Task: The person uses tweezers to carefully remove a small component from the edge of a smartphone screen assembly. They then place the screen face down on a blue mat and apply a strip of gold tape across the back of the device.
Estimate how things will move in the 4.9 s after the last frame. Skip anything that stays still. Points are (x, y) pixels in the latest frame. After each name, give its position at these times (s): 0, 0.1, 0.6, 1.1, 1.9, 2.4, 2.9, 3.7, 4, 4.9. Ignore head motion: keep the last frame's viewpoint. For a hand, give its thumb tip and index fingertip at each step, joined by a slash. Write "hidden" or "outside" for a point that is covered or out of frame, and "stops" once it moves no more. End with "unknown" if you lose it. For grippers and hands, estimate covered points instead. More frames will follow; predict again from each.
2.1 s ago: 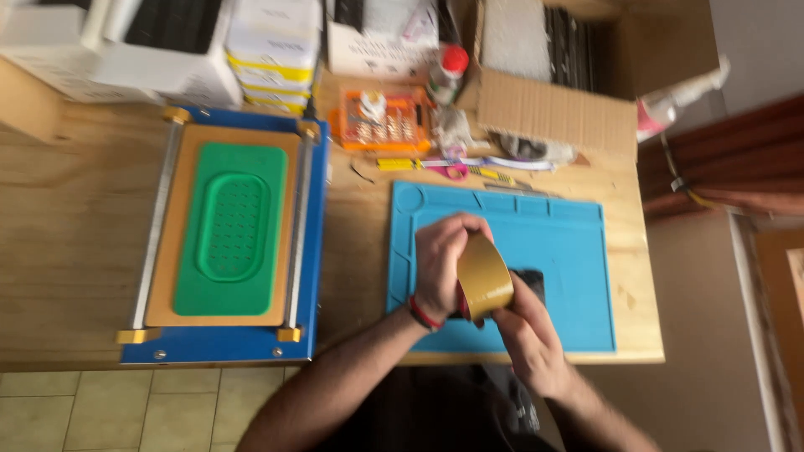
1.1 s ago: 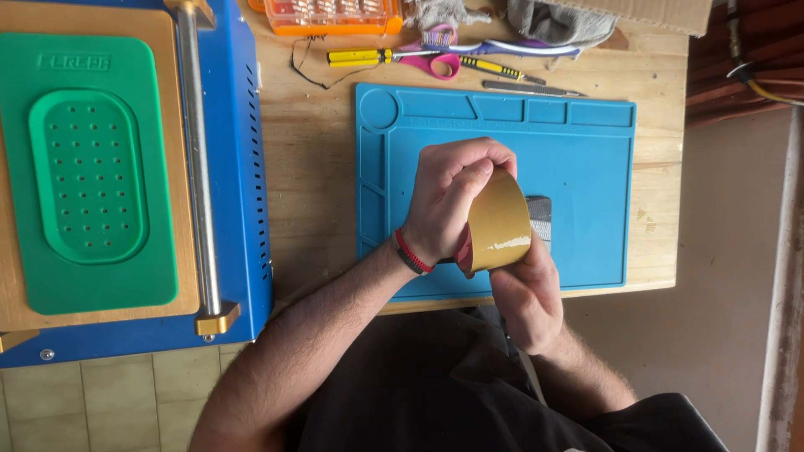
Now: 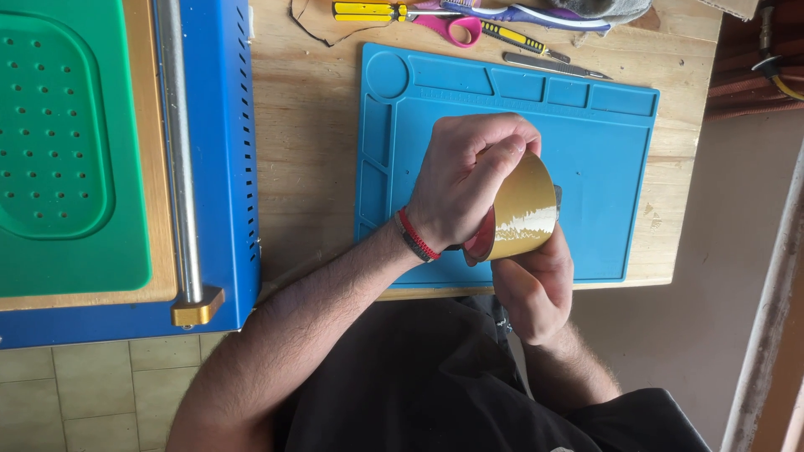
roll of gold tape: (519, 210) (522, 208) (524, 205) (525, 204) (527, 203) (527, 200) (519, 193) (550, 213) (532, 225) (553, 211)
left hand: (521, 136)/(539, 158) (521, 136)/(539, 157) (519, 132)/(539, 154) (519, 129)/(536, 155) (523, 128)/(532, 162) (521, 128)/(528, 161) (509, 116)/(525, 153) (504, 236)/(522, 239) (510, 227)/(511, 223) (516, 240)/(528, 224)
right hand: (495, 262)/(503, 215) (490, 265)/(501, 218) (490, 262)/(505, 220) (494, 266)/(508, 221) (507, 254)/(509, 219) (520, 249)/(512, 217) (511, 264)/(511, 213) (518, 244)/(522, 264) (509, 260)/(513, 268) (525, 242)/(533, 273)

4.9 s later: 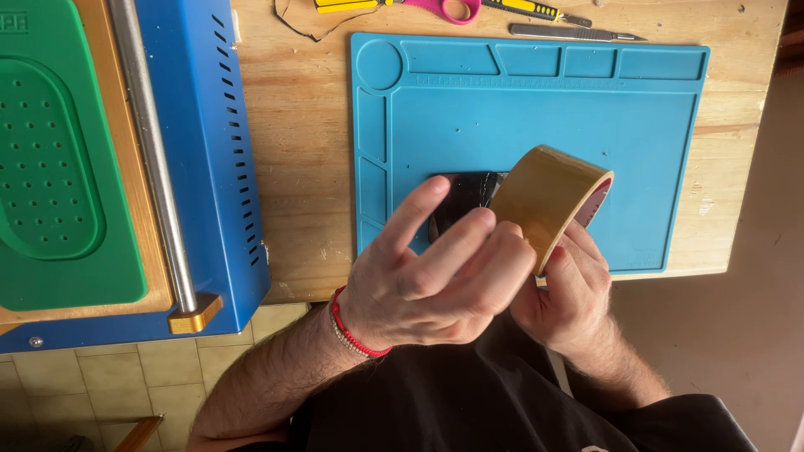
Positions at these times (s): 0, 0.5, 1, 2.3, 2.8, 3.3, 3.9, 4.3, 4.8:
left hand: (500, 243)/(515, 225) (504, 263)/(509, 269) (512, 249)/(519, 236) (513, 226)/(514, 230) (505, 229)/(501, 241) (504, 222)/(510, 224) (508, 212)/(510, 227) (491, 223)/(513, 236) (541, 221)/(543, 227)
right hand: (528, 238)/(536, 272) (527, 247)/(531, 245) (524, 251)/(530, 258) (512, 251)/(524, 247) (511, 249)/(524, 257) (515, 250)/(526, 269) (512, 251)/(523, 255) (518, 254)/(519, 255) (522, 247)/(535, 237)

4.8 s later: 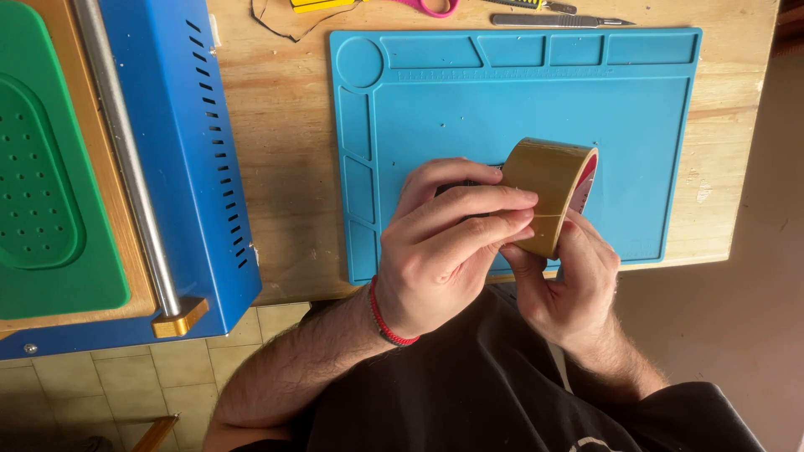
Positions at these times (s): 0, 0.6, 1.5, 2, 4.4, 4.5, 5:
roll of gold tape: (549, 195) (570, 211) (578, 236) (577, 240) (732, 211) (734, 210) (725, 209)
left hand: (523, 212)/(524, 218) (482, 245)/(501, 267) (522, 234)/(530, 202) (513, 233)/(508, 223) (376, 232)/(368, 239) (373, 231)/(365, 236) (370, 228)/(364, 237)
right hand: (510, 239)/(524, 228) (519, 260)/(568, 271) (529, 279)/(584, 287) (519, 288)/(568, 282) (728, 237)/(722, 192) (724, 236)/(719, 191) (710, 242)/(757, 225)

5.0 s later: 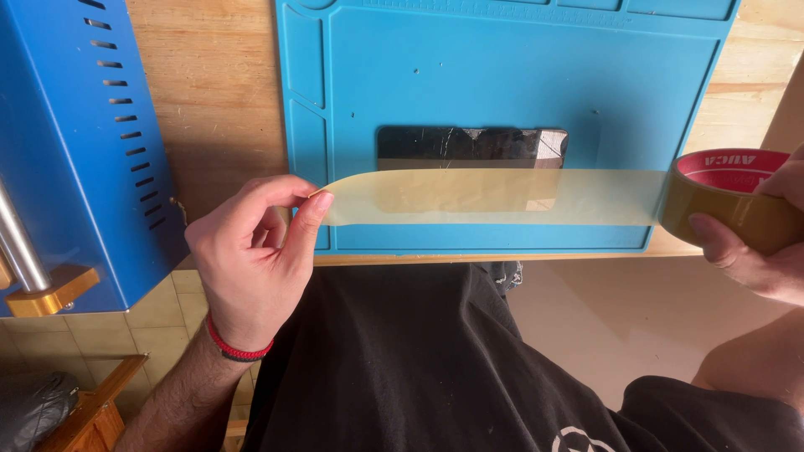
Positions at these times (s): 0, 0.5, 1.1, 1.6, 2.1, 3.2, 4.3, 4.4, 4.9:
roll of gold tape: (731, 201) (718, 201) (708, 187) (708, 187) (708, 187) (708, 187) (633, 230) (618, 236) (744, 232)
left hand: (321, 189)/(314, 200) (328, 191)/(316, 198) (363, 213)/(285, 159) (439, 232)/(444, 180) (471, 314)/(380, 175) (454, 286)/(429, 191) (510, 293)/(538, 178) (503, 288)/(497, 216) (498, 285)/(504, 211)
right hand: (701, 233)/(754, 218) (686, 225)/(744, 219) (618, 244)/(684, 151) (416, 322)/(444, 184) (509, 278)/(589, 171) (540, 271)/(598, 190) (564, 238)/(577, 208) (546, 246)/(569, 215) (728, 240)/(774, 255)

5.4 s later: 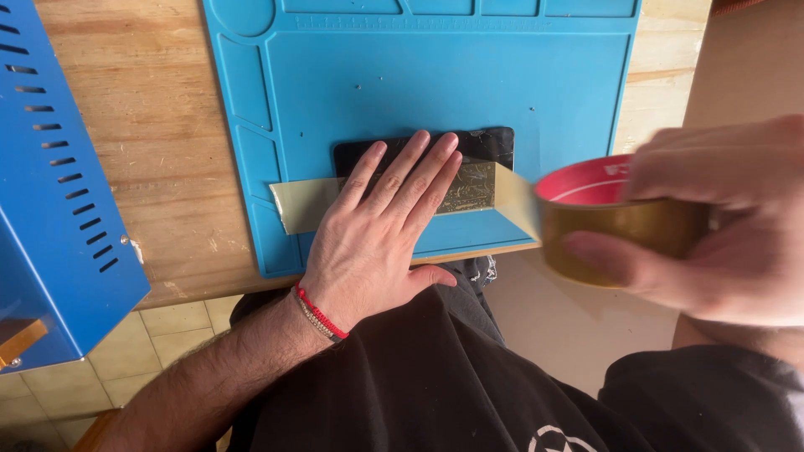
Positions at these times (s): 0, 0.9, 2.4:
roll of gold tape: (621, 220) (685, 211) (629, 178)
left hand: (461, 283)/(457, 152) (453, 279)/(456, 151) (471, 266)/(447, 144)
right hand: (561, 258)/(598, 239) (680, 229)/(661, 193) (431, 318)/(481, 191)

